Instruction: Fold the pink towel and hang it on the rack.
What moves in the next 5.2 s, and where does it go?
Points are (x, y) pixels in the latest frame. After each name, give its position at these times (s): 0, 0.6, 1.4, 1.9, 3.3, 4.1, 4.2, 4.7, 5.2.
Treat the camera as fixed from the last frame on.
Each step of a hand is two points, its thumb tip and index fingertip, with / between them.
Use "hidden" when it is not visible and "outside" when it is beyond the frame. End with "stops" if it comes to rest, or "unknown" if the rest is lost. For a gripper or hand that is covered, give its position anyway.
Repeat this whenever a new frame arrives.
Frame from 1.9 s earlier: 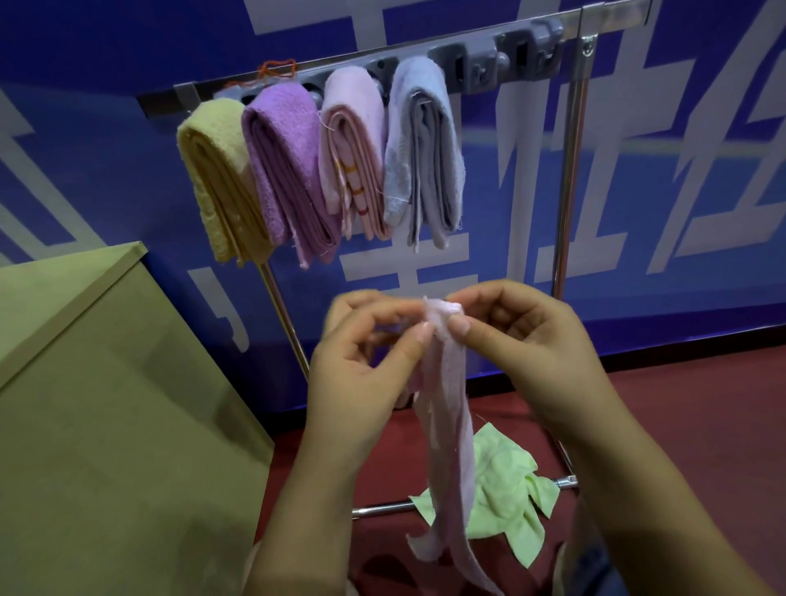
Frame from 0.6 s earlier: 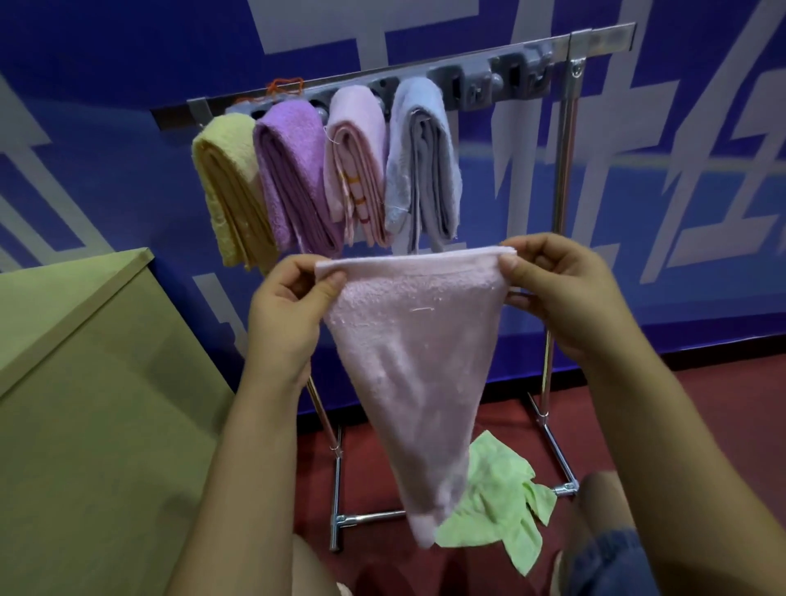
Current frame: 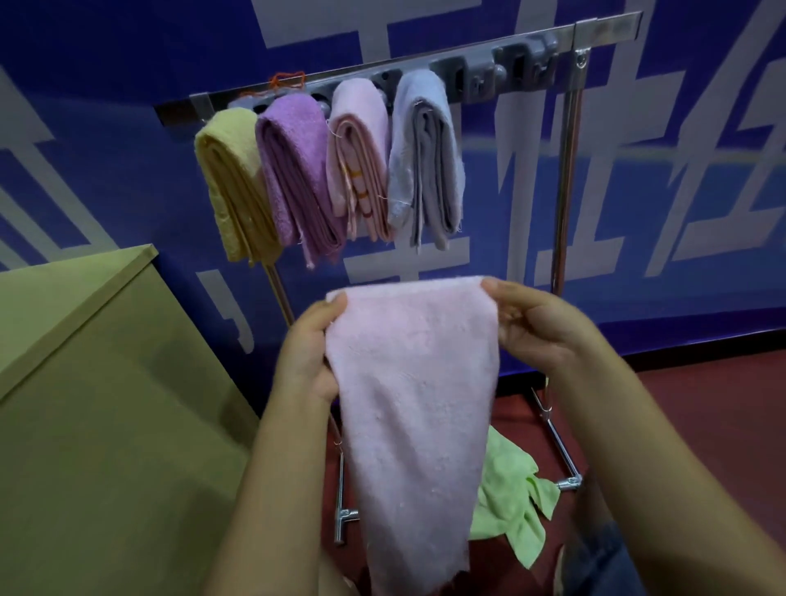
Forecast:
plain pink towel: (415, 424) (436, 388) (432, 419) (434, 389) (420, 401) (419, 366) (416, 357) (416, 334) (401, 322)
left hand: (353, 296)/(356, 297) (416, 312)/(410, 311) (418, 331)/(429, 291) (438, 345)/(411, 281) (434, 285)/(429, 271) (385, 207)/(396, 188) (380, 186)/(388, 175) (387, 141)/(393, 131) (377, 140)/(383, 130)
right hand: (473, 284)/(461, 281) (438, 293)/(440, 281) (427, 316)/(432, 273) (453, 303)/(438, 272) (443, 283)/(428, 279) (428, 367)/(458, 366) (432, 358)/(454, 355) (466, 372)/(448, 366) (421, 367)/(429, 376)

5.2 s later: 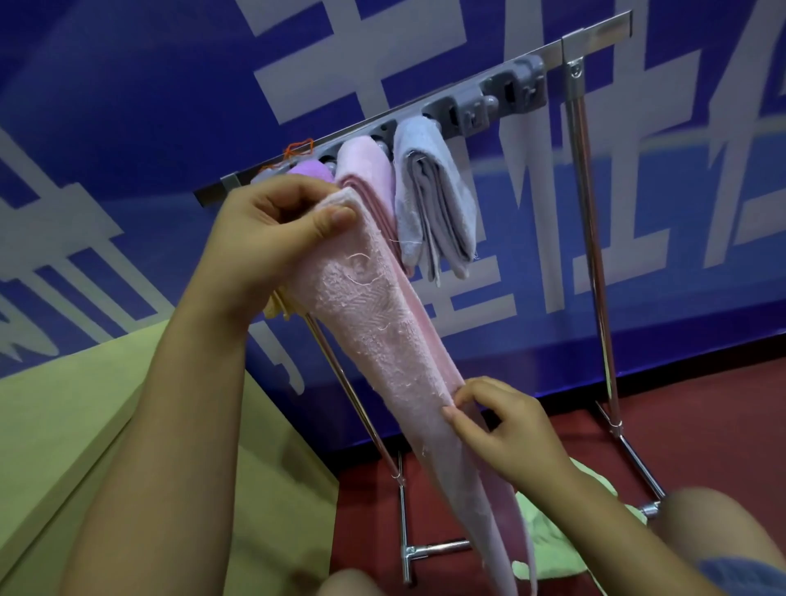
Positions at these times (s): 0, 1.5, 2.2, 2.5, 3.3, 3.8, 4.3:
plain pink towel: (411, 369) (512, 453) (455, 471) (452, 486) (427, 476) (418, 460) (418, 473)
left hand: (360, 211)/(362, 203) (378, 445)/(379, 454) (385, 385)/(419, 380) (410, 377)/(408, 357) (372, 376)/(368, 347) (391, 381)/(361, 319) (396, 412)/(367, 337)
right hand: (445, 407)/(454, 415) (517, 415)/(485, 383) (471, 388)/(445, 382) (459, 400)/(430, 401) (435, 374)/(410, 354) (443, 404)/(424, 317) (444, 394)/(423, 328)

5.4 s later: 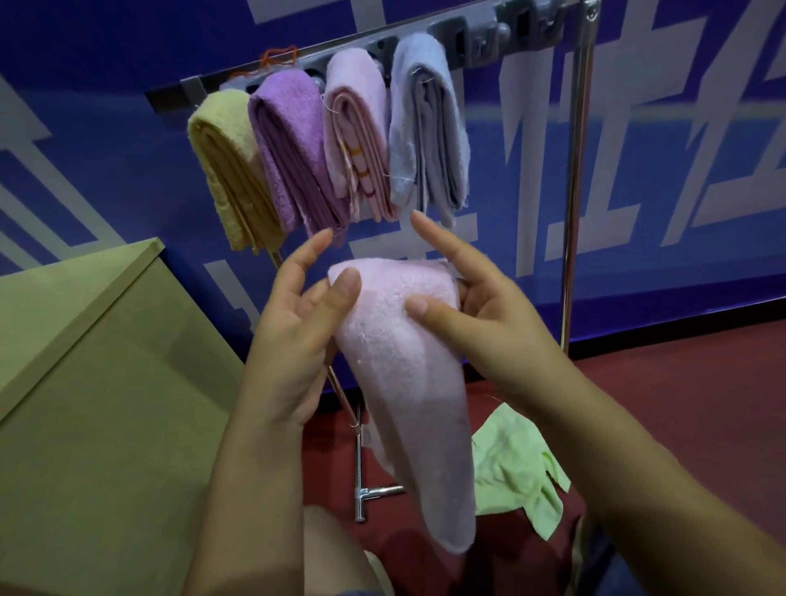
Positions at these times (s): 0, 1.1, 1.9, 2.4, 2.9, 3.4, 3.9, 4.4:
plain pink towel: (409, 381) (385, 352) (401, 369) (398, 364) (421, 349) (456, 186) (508, 97) (523, 84)
left hand: (358, 277)/(340, 229) (337, 264)/(298, 221) (364, 261)/(313, 203) (371, 253)/(333, 190) (394, 221)/(356, 185) (516, 192)/(429, 155) (510, 154)/(493, 92) (524, 101)/(488, 66)
right hand: (408, 300)/(412, 216) (395, 264)/(383, 190) (406, 286)/(411, 186) (403, 273)/(409, 236) (419, 239)/(396, 212) (463, 69)/(456, 37) (529, 10)/outside outside

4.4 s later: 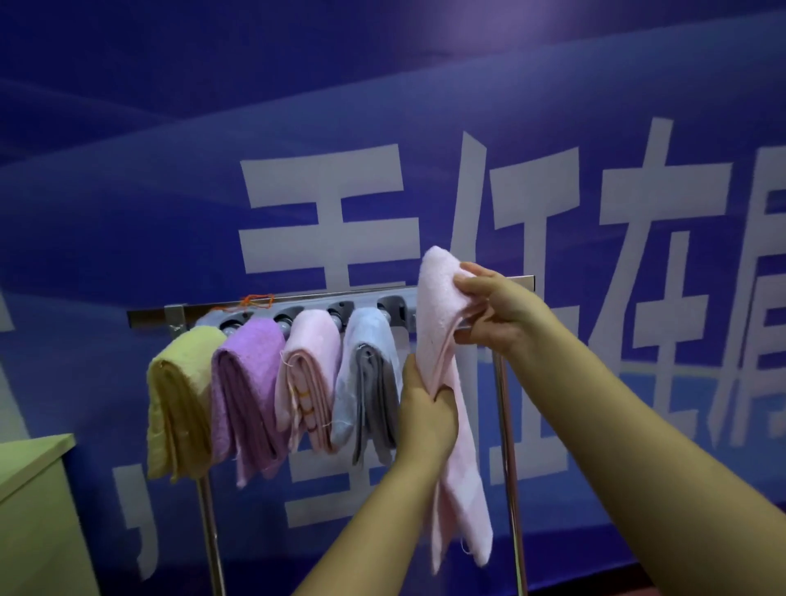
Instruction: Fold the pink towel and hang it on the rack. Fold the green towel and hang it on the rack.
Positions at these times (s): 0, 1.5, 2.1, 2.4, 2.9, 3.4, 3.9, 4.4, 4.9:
plain pink towel: (443, 362) (431, 366) (434, 376) (431, 383) (438, 376) (435, 369) (425, 376) stops
left hand: (444, 377)/(418, 344) (416, 326)/(436, 321) (455, 345)/(449, 339) (459, 291)/(445, 312) (423, 294)/(424, 302) (409, 329)/(454, 347) (413, 447)/(423, 442) outside outside
right hand: (450, 285)/(451, 271) (518, 359)/(519, 341) (462, 415)/(462, 407) (463, 418)/(460, 409) (450, 288)/(425, 293) (457, 321)/(424, 326) (450, 422)/(428, 421) outside outside

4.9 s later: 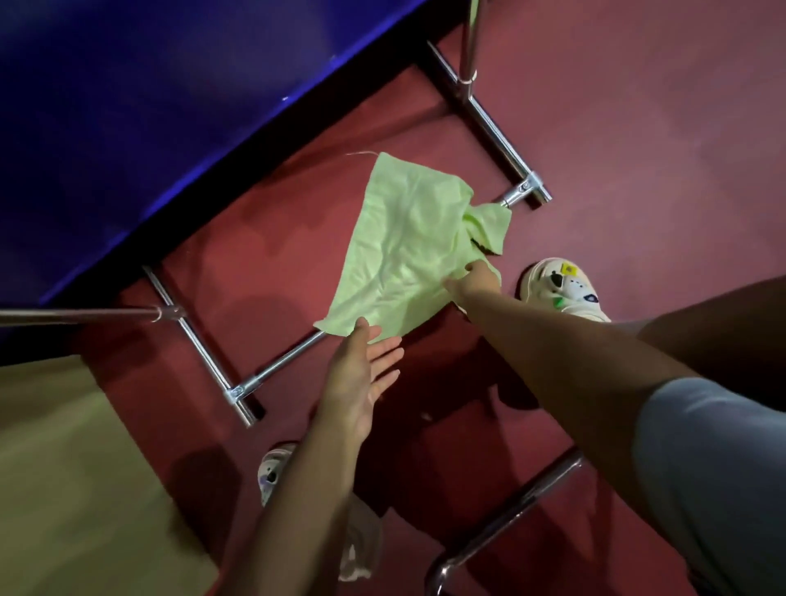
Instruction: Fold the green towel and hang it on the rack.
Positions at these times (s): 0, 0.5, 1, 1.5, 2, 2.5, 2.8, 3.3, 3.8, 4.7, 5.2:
left hand: (364, 319)/(387, 326) (356, 313)/(376, 322) (289, 489)/(256, 441) unknown
right hand: (444, 280)/(466, 272) (449, 268)/(451, 263) (366, 331)/(421, 287) unknown

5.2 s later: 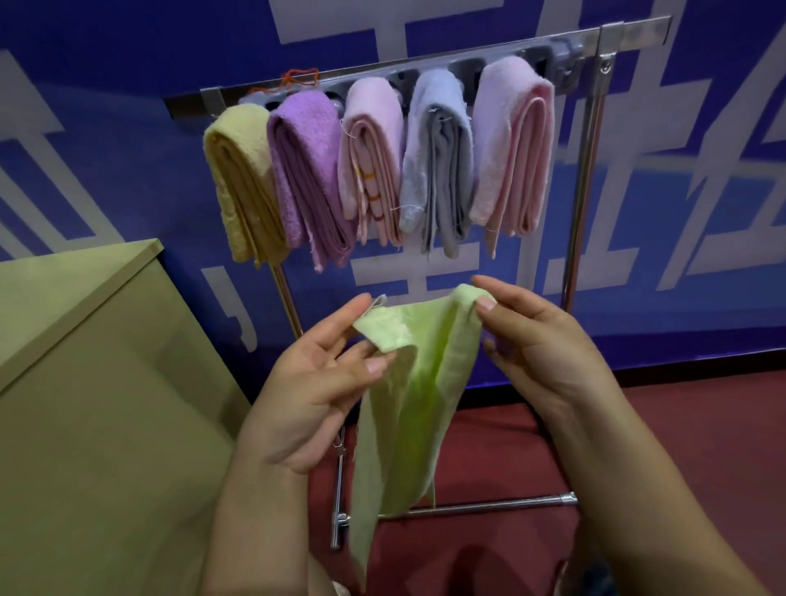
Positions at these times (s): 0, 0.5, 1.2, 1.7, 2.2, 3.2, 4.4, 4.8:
light green towel: (408, 406) (423, 449) (421, 436) (450, 415) (424, 402) (434, 442) (451, 434) (439, 425)
left hand: (392, 375)/(377, 302) (433, 336)/(427, 326) (439, 328)/(428, 326) (411, 396)/(410, 356) (335, 265)/(366, 275) (368, 325)/(378, 340) (425, 334)/(440, 326) (413, 337)/(428, 312)
right hand: (476, 303)/(470, 281) (440, 317)/(437, 299) (443, 335)/(429, 304) (471, 294)/(468, 269) (526, 247)/(520, 225) (466, 301)/(473, 294) (435, 334)/(434, 308) (422, 343)/(424, 300)

